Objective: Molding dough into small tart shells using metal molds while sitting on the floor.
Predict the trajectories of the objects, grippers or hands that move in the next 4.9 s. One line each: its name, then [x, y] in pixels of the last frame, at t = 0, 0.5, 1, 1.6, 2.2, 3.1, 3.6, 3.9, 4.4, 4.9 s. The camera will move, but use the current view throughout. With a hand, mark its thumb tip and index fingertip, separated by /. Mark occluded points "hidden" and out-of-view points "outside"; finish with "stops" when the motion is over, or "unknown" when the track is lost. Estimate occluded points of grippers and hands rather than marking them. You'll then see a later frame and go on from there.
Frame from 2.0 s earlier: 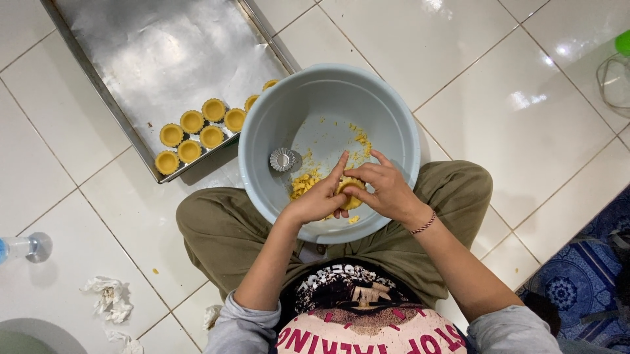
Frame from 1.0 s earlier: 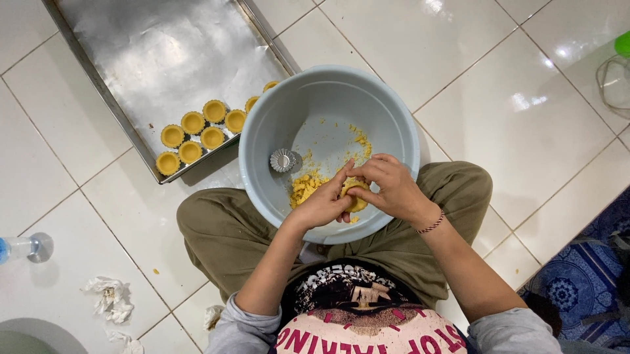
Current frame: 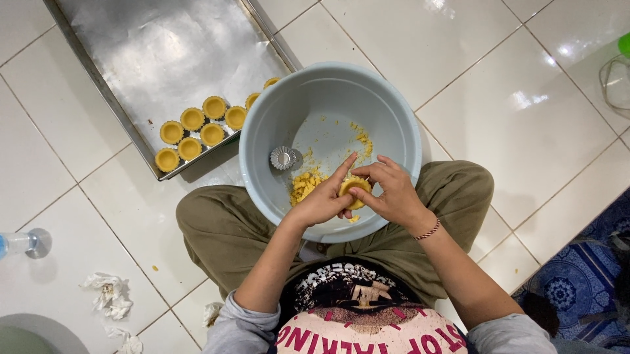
fluted metal tart mold lined with yellow dough: [354, 192] [356, 195] [354, 190] [353, 179] [350, 176] [344, 178] [338, 189] [340, 191] stops
left hand: [351, 195]/[352, 154] [351, 198]/[352, 156] [353, 189]/[353, 151] [350, 179]/[349, 150] [346, 181]/[340, 153] [341, 182]/[342, 162] [339, 189]/[342, 172] [340, 190]/[344, 178] [336, 196]/[341, 184] [334, 195]/[340, 181]
right hand: [352, 189]/[354, 173] [354, 187]/[356, 179] [353, 185]/[359, 162] [357, 173]/[362, 171] [352, 173]/[359, 174] [349, 184]/[364, 145] [318, 264]/[301, 232] [352, 205]/[347, 159] [334, 212]/[322, 169] [335, 233]/[322, 192]

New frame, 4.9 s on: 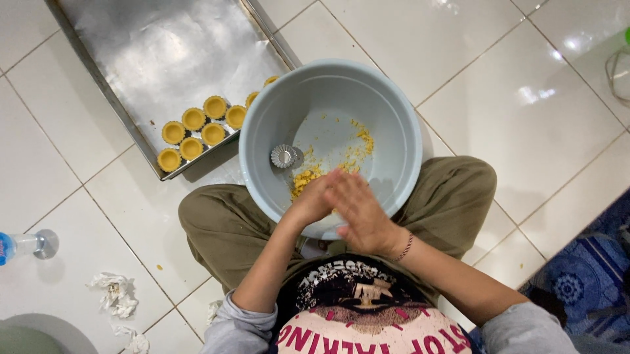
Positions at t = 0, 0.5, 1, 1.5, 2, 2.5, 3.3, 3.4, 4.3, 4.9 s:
left hand: [335, 194]/[341, 180] [345, 189]/[350, 172] [342, 191]/[347, 176] [350, 196]/[352, 182] [348, 198]/[346, 172] [344, 198]/[344, 180] [347, 205]/[345, 178] [345, 202]/[347, 185] [343, 192]/[349, 177] [331, 193]/[331, 192]
right hand: [335, 233]/[322, 191] [350, 201]/[347, 157] [346, 190]/[347, 152] [325, 261]/[306, 226] [346, 217]/[339, 173] [335, 213]/[325, 173] [337, 203]/[330, 164] [336, 220]/[324, 180] [318, 240]/[296, 211] [326, 195]/[316, 164]

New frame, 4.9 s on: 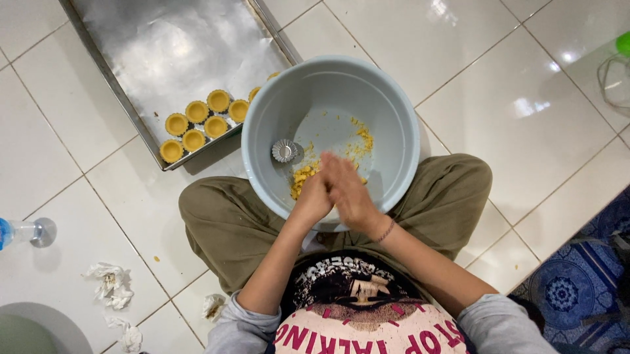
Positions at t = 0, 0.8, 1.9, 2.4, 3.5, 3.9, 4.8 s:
fluted metal tart mold lined with yellow dough: [341, 182] [341, 178] [336, 178] [333, 175] [342, 171] [348, 169] [354, 181]
left hand: [332, 190]/[332, 189] [339, 186]/[337, 145] [305, 151]/[331, 134] [300, 155]/[329, 139] [308, 149]/[337, 128] [319, 147]/[349, 130] [357, 181]/[340, 133]
right hand: [327, 192]/[318, 161] [338, 171]/[340, 162] [333, 174]/[335, 162] [339, 196]/[329, 152] [355, 166]/[328, 130] [358, 166]/[344, 122] [358, 174]/[357, 167]

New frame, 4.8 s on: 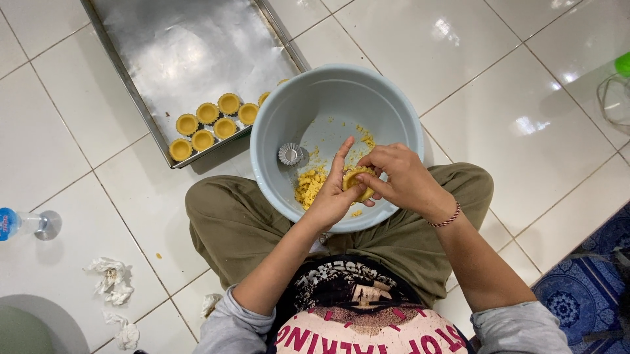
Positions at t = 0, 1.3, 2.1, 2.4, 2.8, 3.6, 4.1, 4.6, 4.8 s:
left hand: [361, 184]/[346, 137] [329, 155]/[355, 148] [307, 147]/[352, 139] [356, 185]/[351, 134] [361, 195]/[351, 139] [352, 196]/[354, 138] [336, 159]/[357, 152] [333, 160]/[353, 143] [356, 198]/[355, 148]
right hand: [362, 177]/[362, 169] [353, 169]/[336, 141] [355, 190]/[346, 153] [357, 175]/[356, 165] [361, 181]/[362, 175] [360, 181]/[358, 172] [356, 169]/[342, 138] [356, 176]/[353, 162] [354, 183]/[352, 170]

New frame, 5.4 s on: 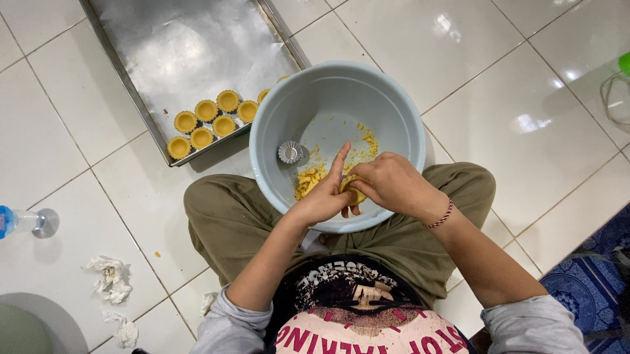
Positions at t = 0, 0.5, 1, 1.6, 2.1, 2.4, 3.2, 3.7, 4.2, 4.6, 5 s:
fluted metal tart mold lined with yellow dough: [354, 190] [356, 191] [350, 180] [357, 176] [351, 183] [354, 193] [360, 188] [348, 174] [348, 177] [346, 176] [336, 165]
left hand: [350, 195]/[346, 146] [348, 196]/[350, 142] [320, 154]/[355, 148] [354, 187]/[350, 142] [329, 151]/[350, 142] [326, 152]/[355, 150] [351, 191]/[345, 145] [325, 156]/[352, 145] [317, 153]/[353, 153] [314, 154]/[348, 141] [309, 151]/[344, 137]
right hand: [357, 185]/[359, 179] [356, 186]/[357, 179] [367, 160]/[357, 130] [357, 177]/[356, 161] [352, 180]/[348, 166] [353, 189]/[353, 181] [358, 183]/[357, 176] [351, 168]/[354, 132] [351, 173]/[345, 149] [351, 159]/[347, 140] [354, 152]/[333, 119]

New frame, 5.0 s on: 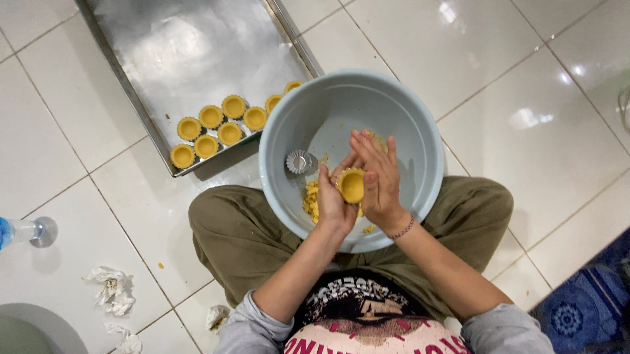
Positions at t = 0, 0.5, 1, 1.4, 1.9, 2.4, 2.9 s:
fluted metal tart mold lined with yellow dough: [352, 186] [344, 174] [314, 93] [298, 111] [277, 115] stops
light blue plastic basin: [351, 160] [351, 160] [378, 197] [395, 206] [382, 186] [373, 175] [367, 173]
pile of crumbly yellow dough: [314, 201] [314, 201] [314, 201] [314, 201] [351, 221] [342, 214] [340, 215]
left hand: [320, 163]/[355, 149] [303, 155]/[346, 136] [313, 156]/[297, 133] [318, 176]/[318, 143] [302, 168]/[297, 134] [290, 165]/[285, 134] [285, 160]/[280, 131]
right hand: [369, 172]/[349, 136] [348, 172]/[347, 148] [314, 111]/[305, 72] [300, 115]/[294, 92] [387, 220]/[381, 208] [347, 232]/[366, 211] [361, 224]/[370, 224]

